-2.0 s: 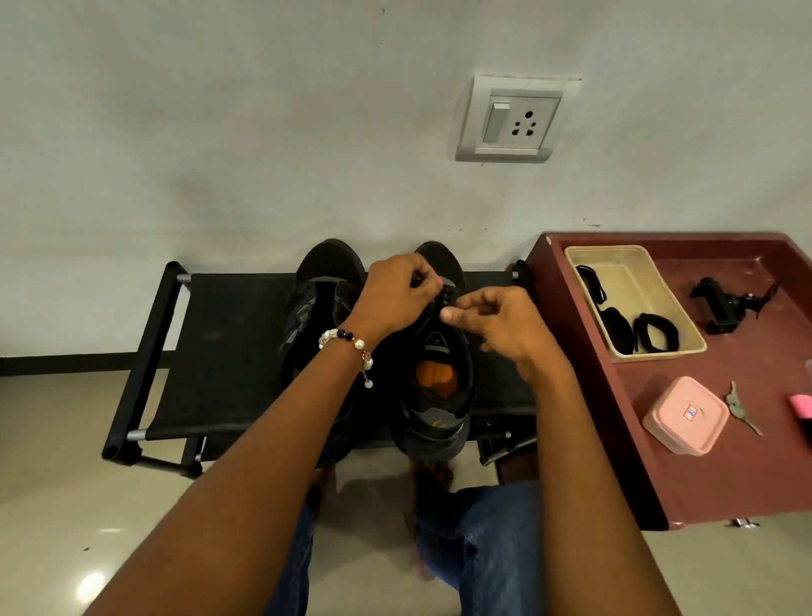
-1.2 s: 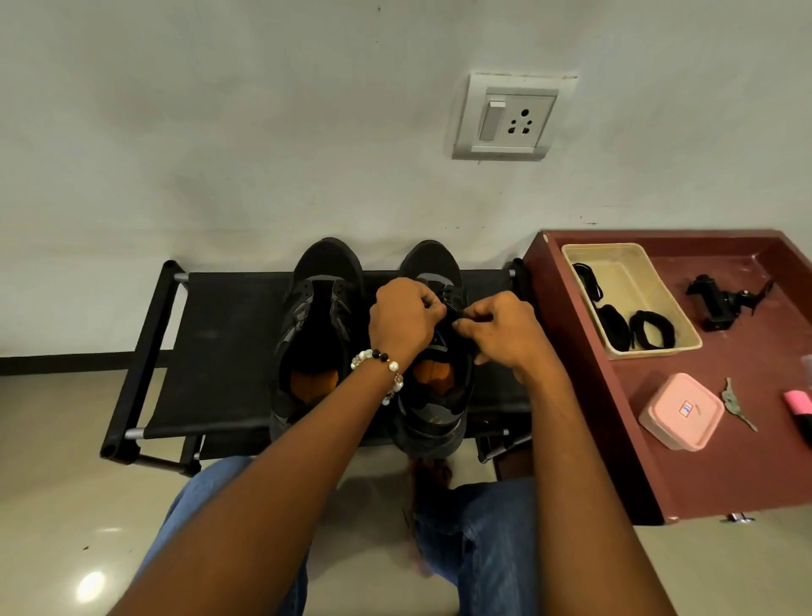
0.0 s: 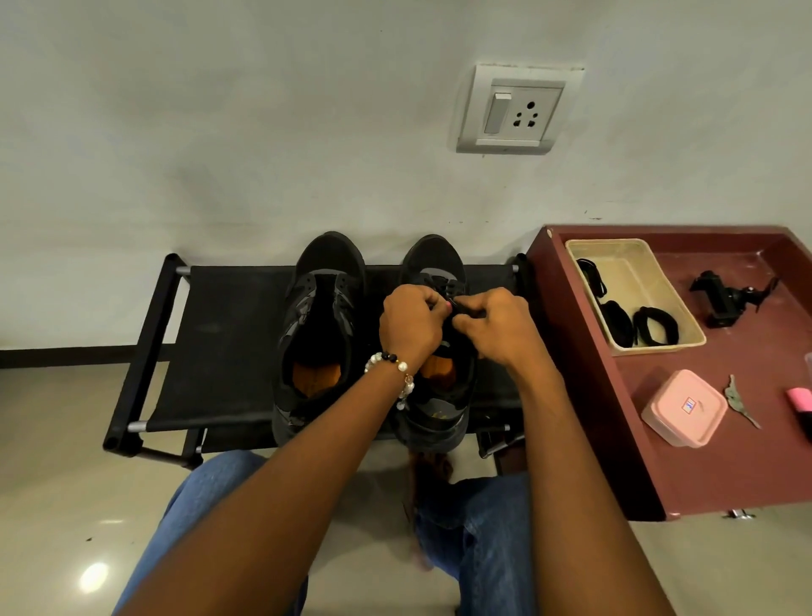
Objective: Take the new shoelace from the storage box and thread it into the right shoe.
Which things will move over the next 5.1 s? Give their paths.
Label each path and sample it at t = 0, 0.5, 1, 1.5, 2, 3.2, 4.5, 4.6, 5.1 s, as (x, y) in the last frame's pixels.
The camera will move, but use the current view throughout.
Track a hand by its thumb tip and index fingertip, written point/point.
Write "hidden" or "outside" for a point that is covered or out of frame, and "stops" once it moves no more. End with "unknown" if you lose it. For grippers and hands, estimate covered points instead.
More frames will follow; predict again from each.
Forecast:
black shoelace: (457, 306) (450, 300) (493, 291) (472, 299) (452, 298) (471, 303) (440, 297) (439, 298) (432, 303)
left hand: (445, 300)/(447, 311) (445, 306)/(445, 304) (452, 332)/(420, 302) (436, 340)/(389, 320) (440, 333)/(396, 326) (427, 316)/(402, 314) (443, 319)/(427, 300) (437, 314)/(426, 297) (434, 310)/(426, 299)
right hand: (454, 317)/(447, 311) (458, 299)/(454, 300) (557, 284)/(543, 274) (499, 296)/(501, 307) (458, 307)/(457, 309) (518, 309)/(528, 302) (452, 297)/(450, 291) (446, 302)/(446, 295) (438, 305)/(435, 309)

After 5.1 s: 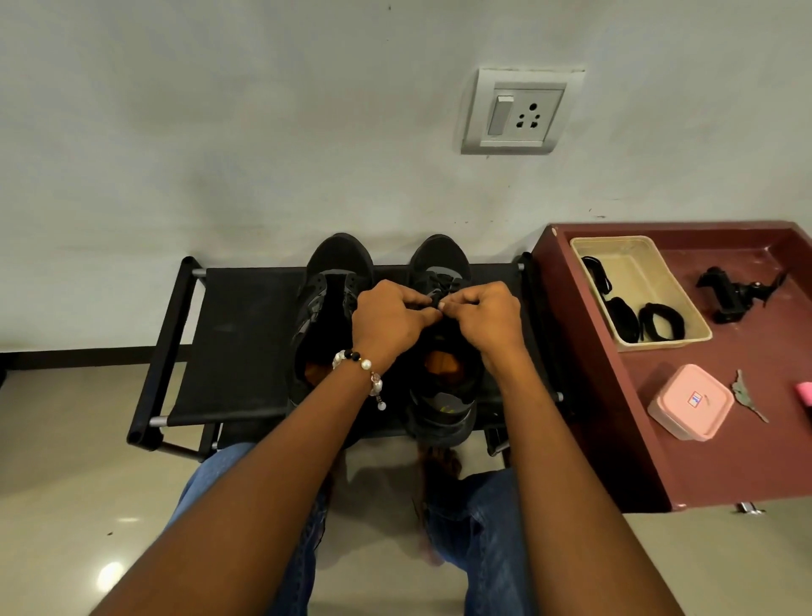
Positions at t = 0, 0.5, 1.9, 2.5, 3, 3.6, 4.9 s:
black shoelace: (439, 300) (436, 296) (427, 282) (438, 295) (402, 271) (435, 292) (404, 255)
left hand: (441, 306)/(433, 296) (432, 291)/(430, 300) (403, 251)/(415, 264) (428, 309)/(421, 311) (366, 229)/(371, 230) (409, 295)/(419, 284) (413, 215)/(412, 202)
right hand: (445, 302)/(442, 306) (442, 315)/(443, 303) (458, 341)/(464, 343) (459, 333)/(467, 336) (460, 332)/(465, 337) (458, 332)/(465, 332) (391, 310)/(386, 304)

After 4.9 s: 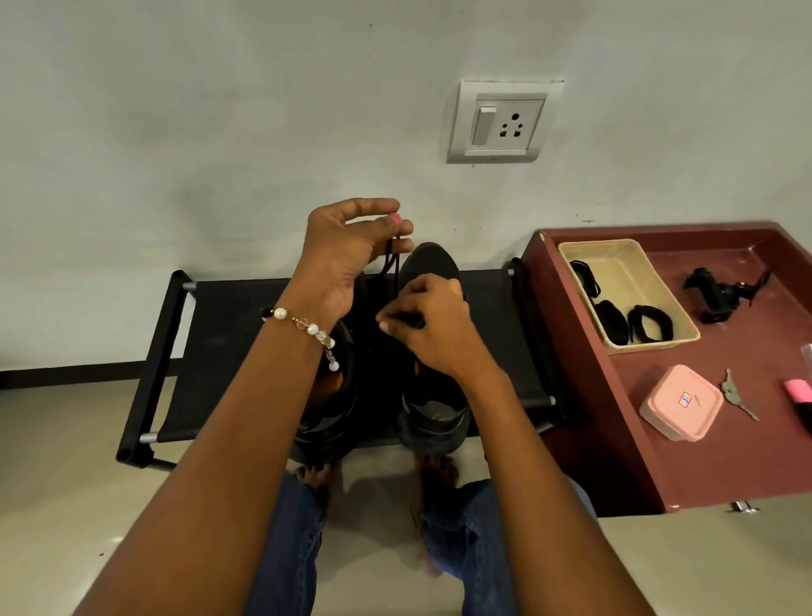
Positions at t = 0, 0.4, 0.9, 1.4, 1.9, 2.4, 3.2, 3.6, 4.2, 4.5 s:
black shoelace: (392, 264) (388, 262) (385, 268) (412, 267) (443, 285) (441, 294) (447, 313) (450, 317) (457, 312) (494, 307)
left hand: (400, 225)/(399, 212) (388, 234)/(381, 224) (365, 221)/(343, 210) (359, 236)/(344, 227) (437, 276)/(438, 273) (435, 294)/(434, 253) (435, 308)/(440, 312) (442, 311)/(443, 314) (456, 320)/(445, 316) (450, 346)/(403, 312)
right hand: (381, 320)/(376, 314) (374, 267)/(390, 262) (399, 285)/(416, 253) (459, 272)/(454, 280) (449, 268)/(453, 290) (465, 289)/(462, 278) (450, 331)/(455, 328) (448, 331)/(454, 335) (471, 302)/(467, 322) (575, 281)/(563, 278)

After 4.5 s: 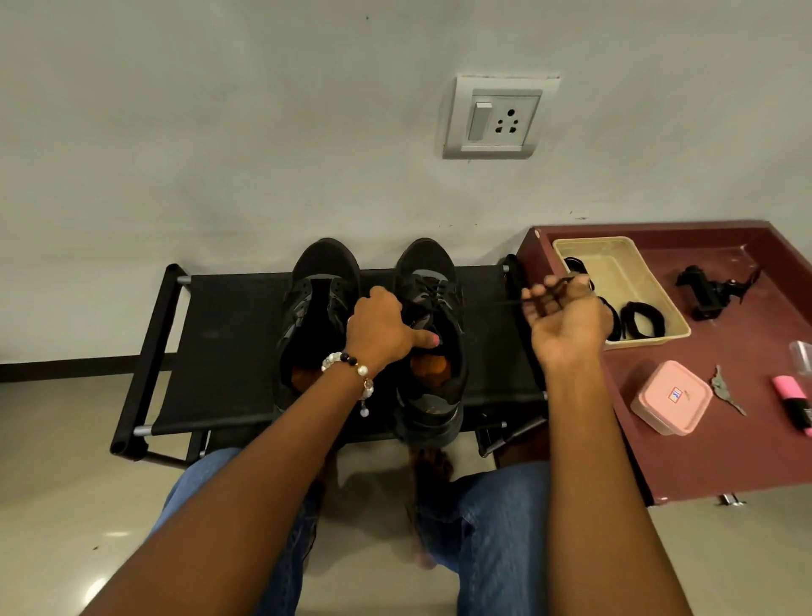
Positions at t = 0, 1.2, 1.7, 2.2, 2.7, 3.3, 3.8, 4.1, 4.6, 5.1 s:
black shoelace: (488, 302) (457, 306) (447, 303) (458, 310) (439, 299) (429, 308) (427, 312) (426, 312) (421, 308) (420, 296)
left hand: (444, 341)/(398, 307) (437, 339)/(390, 317) (435, 337)/(395, 320) (423, 336)/(391, 318) (442, 328)/(419, 310) (423, 315)/(418, 307) (421, 314)/(418, 308) (422, 315)/(417, 308) (415, 307)/(416, 304) (386, 284)/(401, 289)
right hand: (569, 277)/(556, 273) (480, 299)/(472, 312) (455, 311)/(453, 306) (489, 321)/(487, 333) (472, 281)/(458, 273) (433, 312)/(435, 300) (436, 319)/(432, 329) (440, 321)/(433, 336) (425, 318)/(426, 318) (422, 334)/(450, 308)

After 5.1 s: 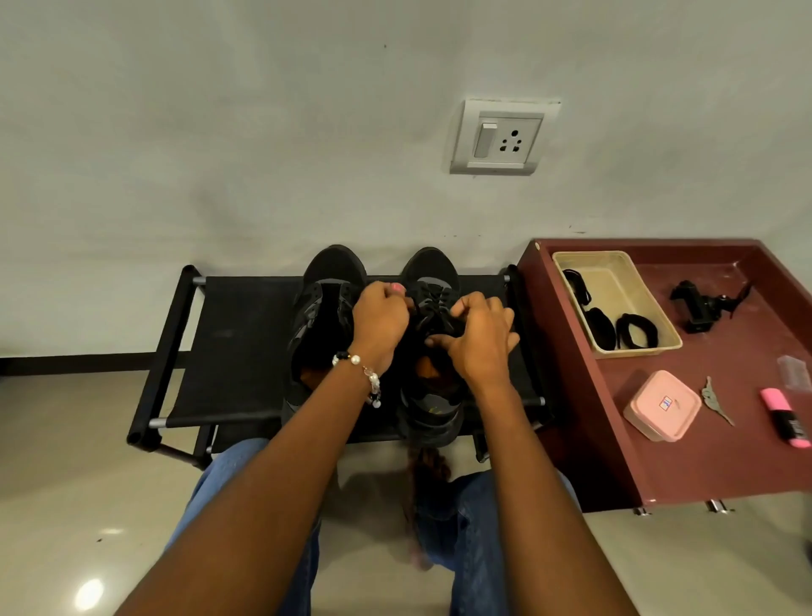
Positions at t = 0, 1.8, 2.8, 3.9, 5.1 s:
black shoelace: (425, 302) (433, 187) (431, 306) (404, 263) (450, 303)
left hand: (394, 289)/(408, 294) outside (419, 305)/(419, 300) (365, 246)/(362, 221) (447, 301)/(448, 299)
right hand: (426, 338)/(453, 314) (433, 366)/(446, 359) (448, 356)/(455, 351) (445, 298)/(433, 310) (457, 295)/(452, 292)

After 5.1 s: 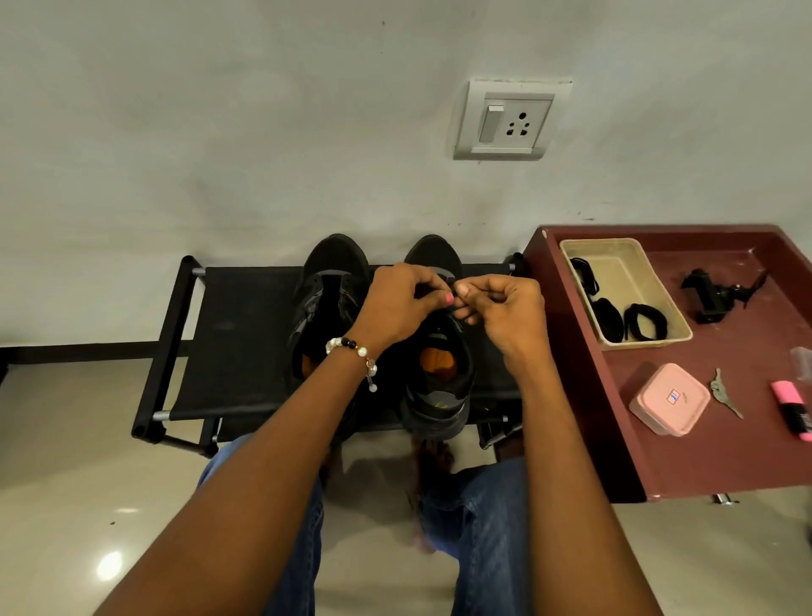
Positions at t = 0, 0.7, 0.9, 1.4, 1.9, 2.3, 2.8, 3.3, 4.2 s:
black shoelace: (453, 296) (454, 316) (455, 316) (451, 313) (454, 298) (474, 277) (519, 230) (545, 190) (442, 300)
left hand: (449, 294)/(450, 292) (445, 320)/(434, 323) (445, 318)/(437, 324) (450, 315)/(444, 317) (430, 342)/(411, 312) (448, 333)/(415, 346) (474, 373)/(446, 374) (461, 367)/(442, 363) (416, 308)/(420, 290)
right hand: (460, 288)/(455, 285) (461, 329)/(457, 315) (461, 329)/(456, 322) (452, 312)/(455, 317) (471, 296)/(469, 286) (512, 255)/(496, 268) (590, 88)/(571, 93) (632, 21)/(608, 24) (481, 303)/(490, 288)

